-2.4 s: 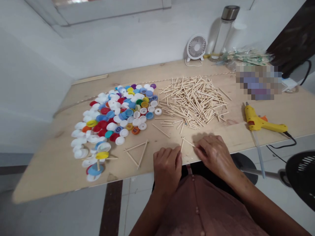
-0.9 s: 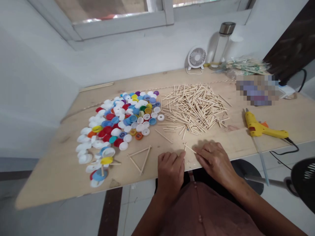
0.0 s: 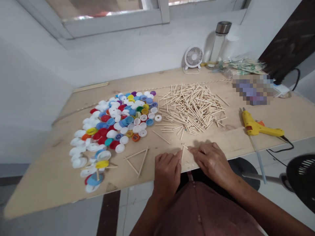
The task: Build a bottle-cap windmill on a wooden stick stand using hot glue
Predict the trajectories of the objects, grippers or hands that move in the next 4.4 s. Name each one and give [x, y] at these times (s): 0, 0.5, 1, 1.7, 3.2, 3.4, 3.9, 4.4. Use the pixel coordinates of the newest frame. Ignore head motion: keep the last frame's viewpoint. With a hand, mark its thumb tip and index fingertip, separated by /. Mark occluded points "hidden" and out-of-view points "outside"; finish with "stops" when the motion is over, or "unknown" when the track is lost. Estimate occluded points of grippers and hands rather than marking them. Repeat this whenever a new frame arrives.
yellow hot glue gun: [254, 127] [254, 127] [254, 127] [253, 125] hidden [213, 152] [206, 153] [207, 153]
short wooden stick: [190, 150] [192, 152] [193, 153] [193, 153] [193, 161] [187, 161] [186, 159] [187, 159]
short wooden stick: [182, 155] [183, 155] [183, 155] [183, 155] [185, 148] [182, 148] [179, 147] [179, 148]
left hand: [178, 160]/[183, 153] [174, 161]/[179, 154] [177, 160]/[183, 154] [178, 159]/[185, 150] [186, 163]/[189, 163] [180, 165]/[185, 165] stops
right hand: [196, 154]/[189, 149] [197, 155]/[190, 147] [217, 155]/[210, 152] [261, 135]/[257, 124] unknown

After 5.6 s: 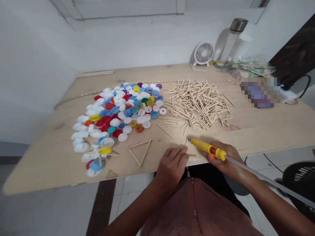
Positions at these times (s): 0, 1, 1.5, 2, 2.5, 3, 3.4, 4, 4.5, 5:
yellow hot glue gun: [212, 150] [212, 153] [211, 153] [241, 145] [258, 127] [255, 127] [252, 130] stops
short wooden stick: [190, 155] [190, 156] [190, 156] [191, 154] [192, 160] [194, 165] [203, 168] [200, 157] [196, 147] [193, 147]
left hand: [185, 160]/[189, 160] [186, 160]/[188, 160] [186, 160]/[189, 160] [185, 160]/[189, 160] [181, 162]/[187, 163] [183, 166]/[190, 167] [192, 167]/[200, 169] [185, 160]/[191, 154] [182, 160]/[188, 153] [182, 160]/[189, 153]
right hand: [207, 153]/[210, 156] [207, 156]/[208, 158] [206, 156]/[210, 160] [227, 146]/[226, 141] [256, 129]/[257, 126] [254, 134]/[254, 125] [262, 146]/[254, 131] [210, 166]/[207, 170] [204, 155]/[201, 155] [201, 155]/[197, 153]

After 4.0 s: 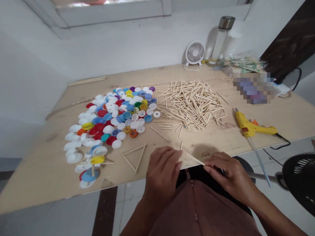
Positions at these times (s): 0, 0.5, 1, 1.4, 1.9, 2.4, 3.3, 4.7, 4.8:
short wooden stick: [195, 159] [191, 148] [188, 149] [188, 149] [188, 150] [186, 148] stops
short wooden stick: [181, 149] [179, 147] [176, 144] [176, 144] [177, 145] [178, 145] stops
right hand: [206, 168]/[203, 172] [200, 156]/[198, 156] [197, 156]/[193, 155] [195, 156]/[193, 156] [194, 156]/[190, 155] [193, 153]/[186, 149] stops

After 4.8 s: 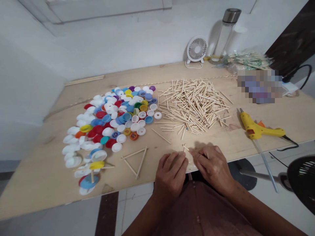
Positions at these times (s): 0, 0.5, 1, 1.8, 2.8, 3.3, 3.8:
short wooden stick: [189, 151] [189, 151] [189, 150] [189, 150] [195, 155] [195, 149] [195, 150]
left hand: [183, 169]/[189, 162] [183, 169]/[190, 162] [182, 168]/[189, 162] [183, 169]/[189, 162] [179, 174]/[181, 173] [179, 169]/[180, 169] [167, 148]/[171, 144]
right hand: [196, 157]/[190, 152] [197, 157]/[193, 156] [196, 156]/[190, 151] [196, 155]/[191, 154] [209, 167]/[206, 163] [208, 161]/[205, 158] [212, 161]/[209, 157]

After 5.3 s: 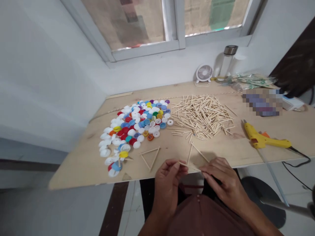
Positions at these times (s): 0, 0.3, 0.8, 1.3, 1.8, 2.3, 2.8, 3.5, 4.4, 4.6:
short wooden stick: [190, 167] [196, 172] [201, 168] [207, 173] [206, 172] [208, 182] [203, 169] [200, 159] [202, 159] [203, 160]
left hand: [181, 163]/[179, 166] [186, 171]/[184, 166] [188, 171]/[190, 169] [199, 183]/[203, 180] [195, 181]/[199, 179] [195, 186]/[200, 191] [191, 174]/[195, 175] [189, 162]/[192, 161] [195, 164]/[198, 164] [194, 163]/[197, 165]
right hand: [205, 175]/[199, 172] [209, 176]/[203, 175] [214, 169]/[208, 165] [218, 169]/[212, 166] [229, 168]/[224, 166] [223, 184]/[216, 178] [216, 175]/[210, 168] [222, 161]/[217, 158] [260, 142]/[255, 132] [258, 144]/[258, 135]

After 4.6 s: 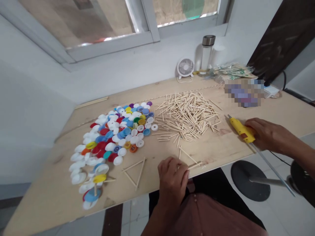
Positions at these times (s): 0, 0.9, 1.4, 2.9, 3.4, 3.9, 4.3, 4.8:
yellow hot glue gun: [244, 131] [237, 154] [231, 172] hidden [231, 174] [235, 172] [226, 186] [203, 185]
left hand: [184, 170]/[188, 172] [184, 171]/[189, 174] [185, 171]/[188, 175] [187, 172]/[190, 175] [187, 172]/[190, 176] [185, 171]/[188, 176] [175, 162]/[179, 162] [172, 159]/[182, 157]

